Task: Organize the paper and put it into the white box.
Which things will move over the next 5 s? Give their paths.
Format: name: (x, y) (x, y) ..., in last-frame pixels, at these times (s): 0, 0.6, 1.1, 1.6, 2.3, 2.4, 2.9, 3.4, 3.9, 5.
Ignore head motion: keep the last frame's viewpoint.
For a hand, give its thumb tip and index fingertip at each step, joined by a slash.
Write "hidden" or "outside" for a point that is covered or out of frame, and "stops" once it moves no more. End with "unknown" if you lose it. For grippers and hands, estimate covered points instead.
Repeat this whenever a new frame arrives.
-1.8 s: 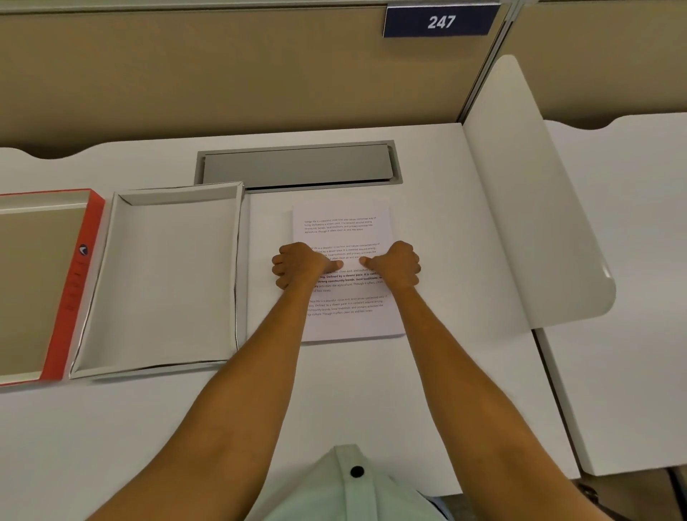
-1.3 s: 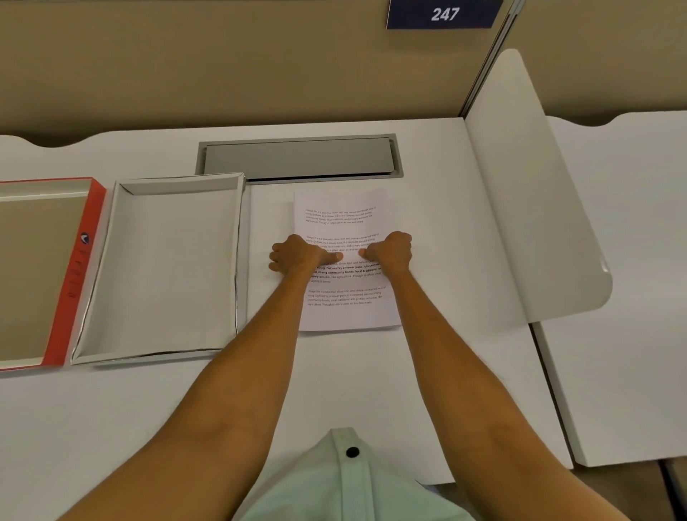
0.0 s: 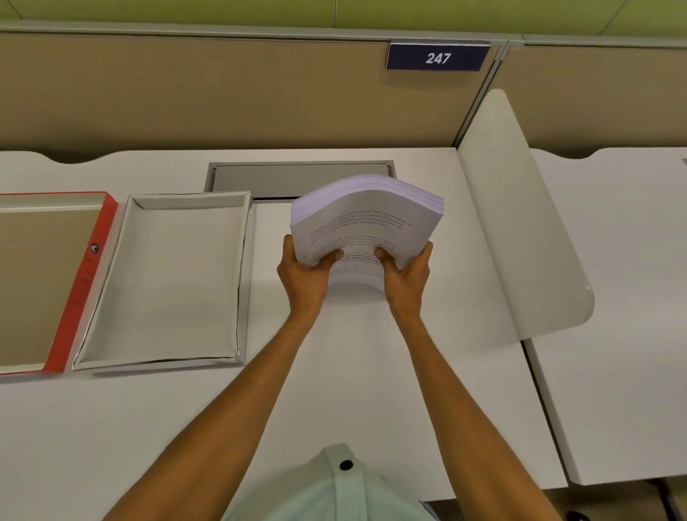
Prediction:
stack of printed white paper: (361, 234) (358, 232) (360, 234) (357, 230) (310, 239) (299, 239) (220, 256) (168, 257) (172, 265) (179, 269)
left hand: (344, 247)/(309, 226) (339, 251)/(305, 224) (339, 251)/(312, 231) (338, 251)/(311, 233) (295, 234)/(265, 217) (281, 234)/(252, 219) (204, 250)/(181, 238) (152, 254)/(132, 242) (153, 259)/(138, 251) (163, 265)/(150, 259)
right hand: (376, 250)/(408, 234) (368, 251)/(406, 227) (369, 249)/(408, 228) (369, 248)/(403, 232) (324, 230)/(362, 225) (310, 232)/(348, 226) (232, 245)/(273, 238) (176, 248)/(218, 240) (181, 255)/(219, 248) (195, 263)/(216, 254)

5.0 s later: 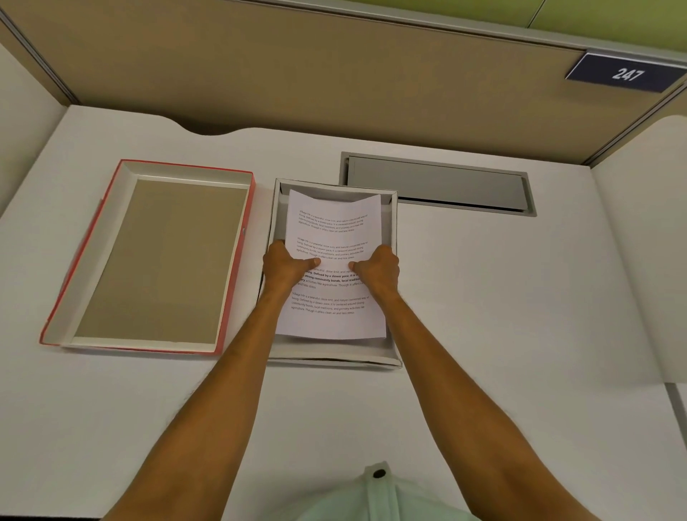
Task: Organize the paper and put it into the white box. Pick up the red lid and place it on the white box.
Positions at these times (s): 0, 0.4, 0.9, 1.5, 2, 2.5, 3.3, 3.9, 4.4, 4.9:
left hand: (319, 260)/(299, 250) (317, 259)/(297, 250) (319, 263)/(296, 251) (315, 266)/(286, 256) (315, 262)/(288, 252) (317, 285)/(310, 282) (338, 317)/(333, 309) (336, 323)/(329, 307) (337, 318)/(336, 311) (175, 252)/(153, 232)
right hand: (350, 262)/(366, 254) (352, 263)/(367, 255) (353, 270)/(373, 259) (355, 275)/(377, 261) (351, 272)/(375, 261) (351, 240)/(365, 221) (350, 204)/(337, 202) (349, 205)/(334, 202) (347, 206)/(335, 196) (286, 198)/(296, 186)

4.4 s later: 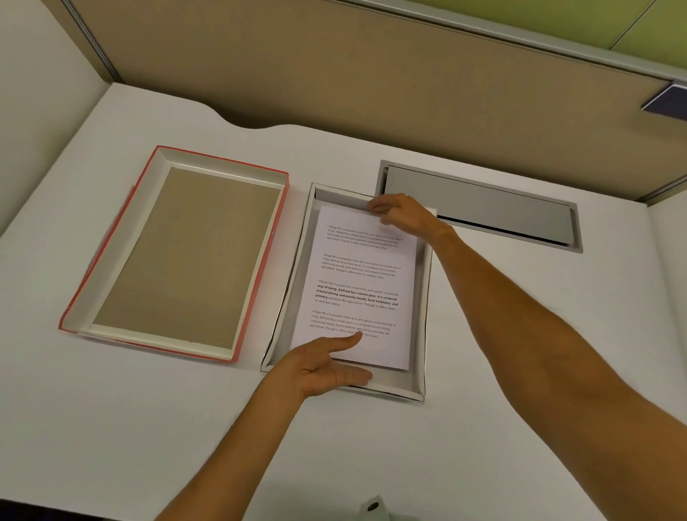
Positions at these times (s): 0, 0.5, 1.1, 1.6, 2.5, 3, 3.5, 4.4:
red box lid: (186, 251) (186, 251) (190, 253) (189, 249) (192, 224) (203, 224) (273, 220) (362, 285)
left hand: (364, 345)/(361, 334) (204, 254)/(185, 231) (119, 269)/(85, 249) (99, 253)/(86, 257) (136, 241)/(75, 173) unknown
right hand: (384, 222)/(372, 208) (324, 209)/(335, 197) (241, 293)/(261, 286) (246, 305)/(260, 298) (123, 198)/(137, 211) (175, 202)/(189, 205) (330, 230)/(316, 223) (440, 299)/(438, 296)

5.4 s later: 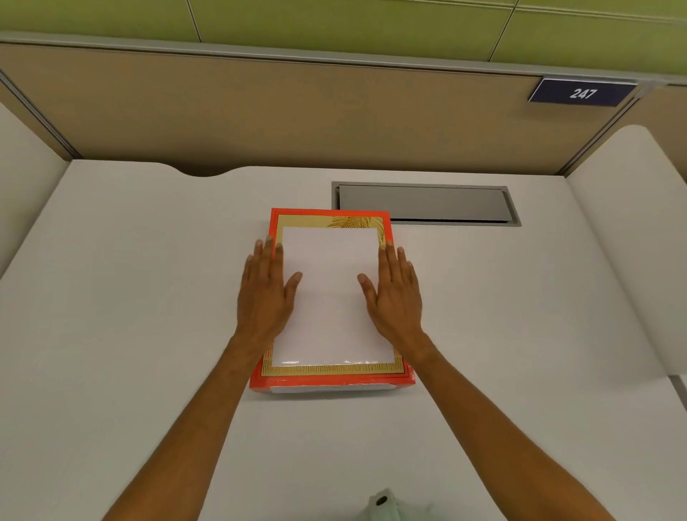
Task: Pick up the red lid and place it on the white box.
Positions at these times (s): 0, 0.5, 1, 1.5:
left hand: (300, 275)/(278, 244) (316, 286)/(297, 258) stops
right hand: (362, 276)/(385, 247) (353, 286)/(372, 259) stops

